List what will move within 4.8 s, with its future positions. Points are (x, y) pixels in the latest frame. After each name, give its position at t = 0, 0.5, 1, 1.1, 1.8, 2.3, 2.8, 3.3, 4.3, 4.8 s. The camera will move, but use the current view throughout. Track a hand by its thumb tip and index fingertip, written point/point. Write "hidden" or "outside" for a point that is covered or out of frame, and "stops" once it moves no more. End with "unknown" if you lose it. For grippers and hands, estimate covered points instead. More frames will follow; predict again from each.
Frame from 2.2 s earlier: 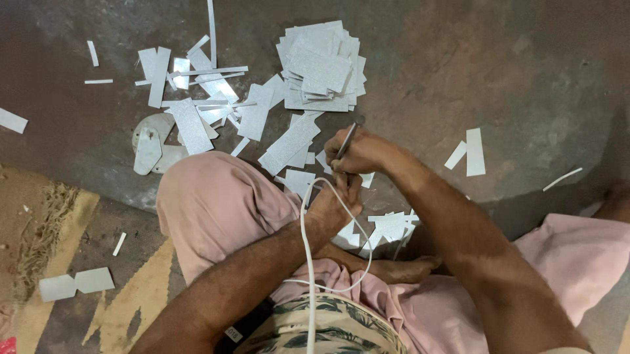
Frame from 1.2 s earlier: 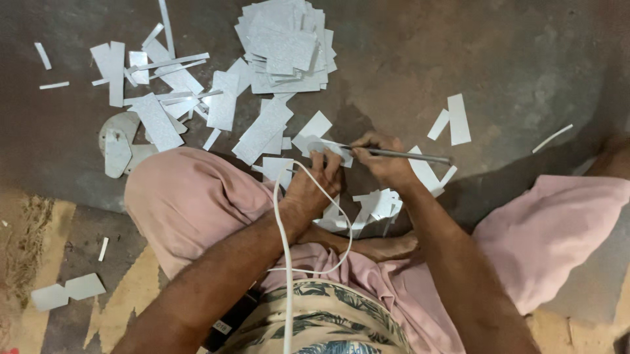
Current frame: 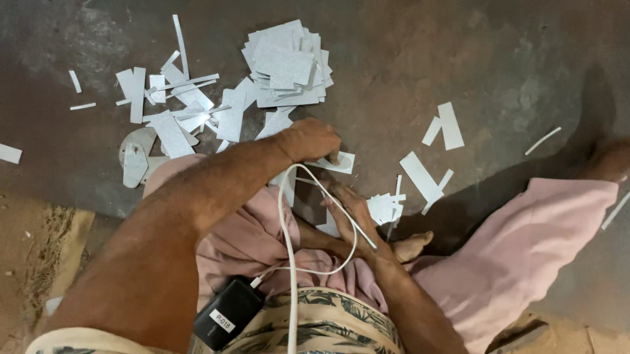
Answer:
long steel scribing nail: (354, 224) (364, 223) (411, 194) (419, 198) (336, 139) (349, 155) (360, 163) (372, 170) (375, 175) (376, 156)
black power bank: (228, 313) (228, 313) (228, 313) (228, 313) (191, 334) outside outside stops
small rounded metal template: (338, 160) (339, 163) (334, 156) (336, 155) (327, 146) (338, 164) (351, 166) hidden hidden (362, 155)
rectangular sheet metal piece: (336, 161) (336, 164) (336, 157) (334, 157) (322, 146) (338, 164) (349, 169) (353, 177) (353, 178) (346, 155)
rectangular sheet metal piece: hidden hidden hidden hidden hidden hidden hidden hidden (290, 141) (328, 152)
left hand: (328, 163)/(334, 158) (327, 166)/(324, 159) (321, 155)/(328, 150) (309, 164)/(322, 150) outside/(194, 305) outside/(163, 349) (152, 350)/(131, 328) (332, 260)/(333, 255) (275, 140)/(271, 124) (328, 152)/(333, 146)
right hand: (327, 200)/(324, 186) (338, 193)/(333, 183) (392, 174)/(387, 169) (406, 176)/(397, 183) (333, 160)/(342, 132) (343, 175)/(354, 149) (349, 176)/(358, 170) (355, 176)/(363, 181) (358, 176)/(364, 184) (361, 157)/(361, 160)

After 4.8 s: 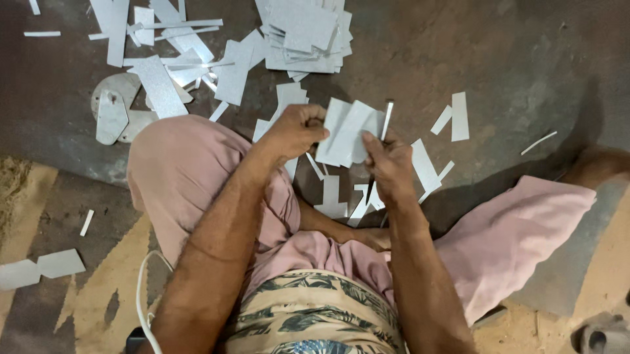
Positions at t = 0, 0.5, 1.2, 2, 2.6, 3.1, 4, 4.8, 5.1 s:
long steel scribing nail: (383, 138) (374, 143) (376, 143) (372, 133) (361, 128) (360, 148) (354, 125) (354, 141) (342, 129)
small rounded metal template: (370, 136) (359, 141) (362, 142) (357, 134) (348, 130) (352, 127) hidden (363, 131) (357, 130)
rectangular sheet metal piece: (353, 134) (345, 141) (342, 143) (340, 135) (328, 134) (325, 121) (318, 97) (297, 24) (297, 24)
rectangular sheet metal piece: (334, 128) (323, 131) (307, 135) stops
left hand: (334, 128)/(340, 122) (301, 120)/(275, 79) (291, 99)/(282, 93) (283, 103)/(280, 85) (321, 120)/(324, 102) (322, 114)/(319, 104) (300, 69)/(286, 45) (306, 121)/(279, 95) (284, 109)/(274, 89)
right hand: (367, 137)/(366, 140) (357, 141)/(356, 144) (360, 143)/(360, 143) (356, 133)/(355, 135) (346, 132)/(345, 133) (337, 153)/(354, 134) (331, 115)/(330, 111) (343, 153)/(366, 128) (338, 143)/(347, 117)

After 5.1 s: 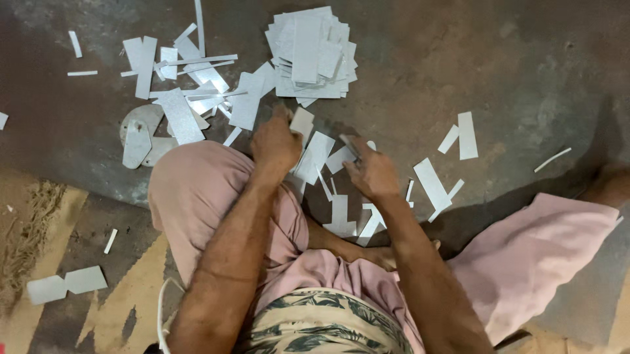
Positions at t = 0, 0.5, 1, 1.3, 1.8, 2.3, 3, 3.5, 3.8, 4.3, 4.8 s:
long steel scribing nail: (351, 149) (383, 169) (386, 165) (385, 165) (385, 163) (353, 175) (374, 163) (344, 159) (368, 173) (343, 146) (387, 150)
small rounded metal template: (365, 150) hidden hidden hidden hidden (379, 167) (366, 172) (367, 176) (368, 179) (360, 168) (351, 156)
rectangular sheet metal piece: (341, 157) (341, 157) (341, 157) (341, 157) (341, 157) (341, 157) (341, 157) (341, 157) (330, 138) (339, 157) (351, 156)
rectangular sheet metal piece: (314, 157) (314, 157) (314, 157) (314, 157) (314, 157) (314, 157) (297, 132) (294, 155) (284, 151) (267, 146) (267, 146)
left hand: (295, 133)/(286, 114) (321, 183)/(312, 154) outside (163, 328)/(165, 321) (158, 329)/(152, 327) (315, 155)/(316, 123) (293, 180)/(304, 144) (286, 133)/(291, 122) (304, 134)/(310, 121) (330, 153)/(331, 139) (331, 155)/(337, 142)
right hand: (347, 163)/(356, 138) (367, 175)/(379, 159) (373, 170)/(380, 172) (374, 168)/(382, 169) (372, 166)/(379, 168) (349, 184)/(354, 171) (362, 183)/(375, 174) (357, 176)/(358, 162) (372, 187)/(377, 177) (346, 159)/(347, 148) (368, 160)/(372, 156)

